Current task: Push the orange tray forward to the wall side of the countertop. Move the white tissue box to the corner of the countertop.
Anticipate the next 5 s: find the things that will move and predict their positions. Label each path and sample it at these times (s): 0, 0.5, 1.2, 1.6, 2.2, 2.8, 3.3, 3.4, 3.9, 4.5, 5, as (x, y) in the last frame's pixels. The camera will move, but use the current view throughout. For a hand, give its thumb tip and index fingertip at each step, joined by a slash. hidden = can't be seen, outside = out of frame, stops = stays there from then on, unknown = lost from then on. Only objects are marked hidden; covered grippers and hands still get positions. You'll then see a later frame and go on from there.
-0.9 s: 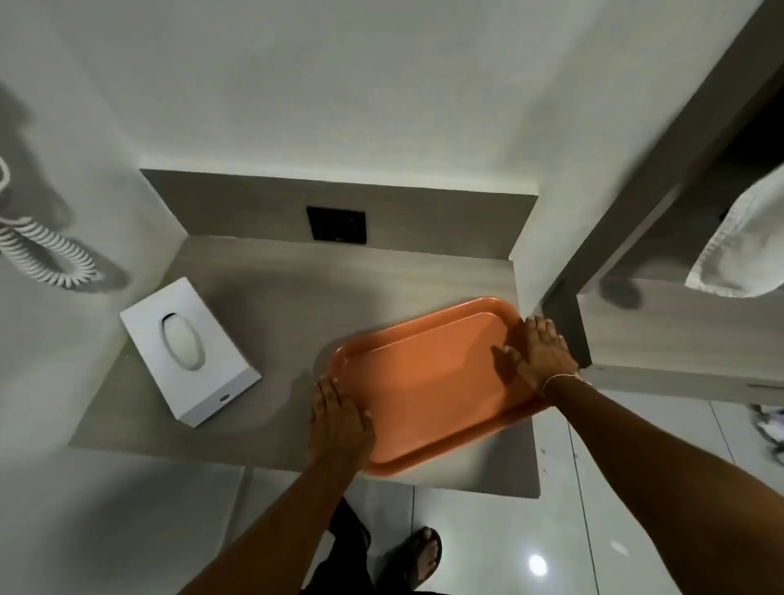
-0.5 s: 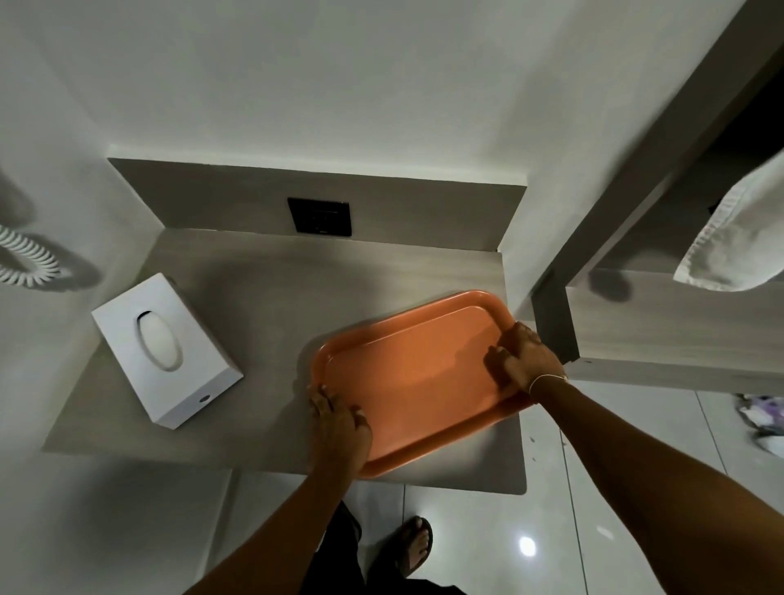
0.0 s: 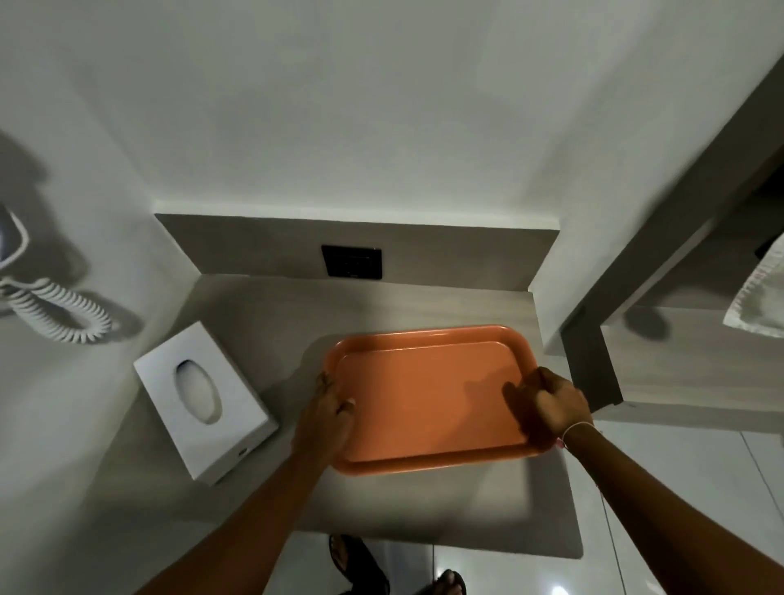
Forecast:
orange plastic tray: (435, 399) (404, 347) (404, 342) (406, 335) stops
white tissue box: (203, 400) (203, 400) (203, 400) (203, 400) (203, 400) (201, 398) (202, 374) (201, 350) (203, 321) (190, 314) (189, 312)
left hand: (349, 402)/(340, 379) (319, 331)/(323, 325) (343, 382)/(333, 348) (343, 407)/(335, 376) (287, 379)/(277, 347) (197, 417)/(164, 396) (180, 388)/(147, 361) (174, 365)/(148, 337) (170, 328)/(166, 302) (174, 406)/(147, 386) (188, 421)/(166, 406)
right hand: (519, 386)/(523, 389) (482, 348)/(481, 347) (438, 388)/(462, 351) (429, 406)/(449, 370) (362, 373)/(379, 333) (222, 398)/(217, 360) (221, 379)/(224, 341) (214, 358)/(223, 323) (211, 330)/(222, 301) (221, 396)/(206, 362) (228, 405)/(194, 365)

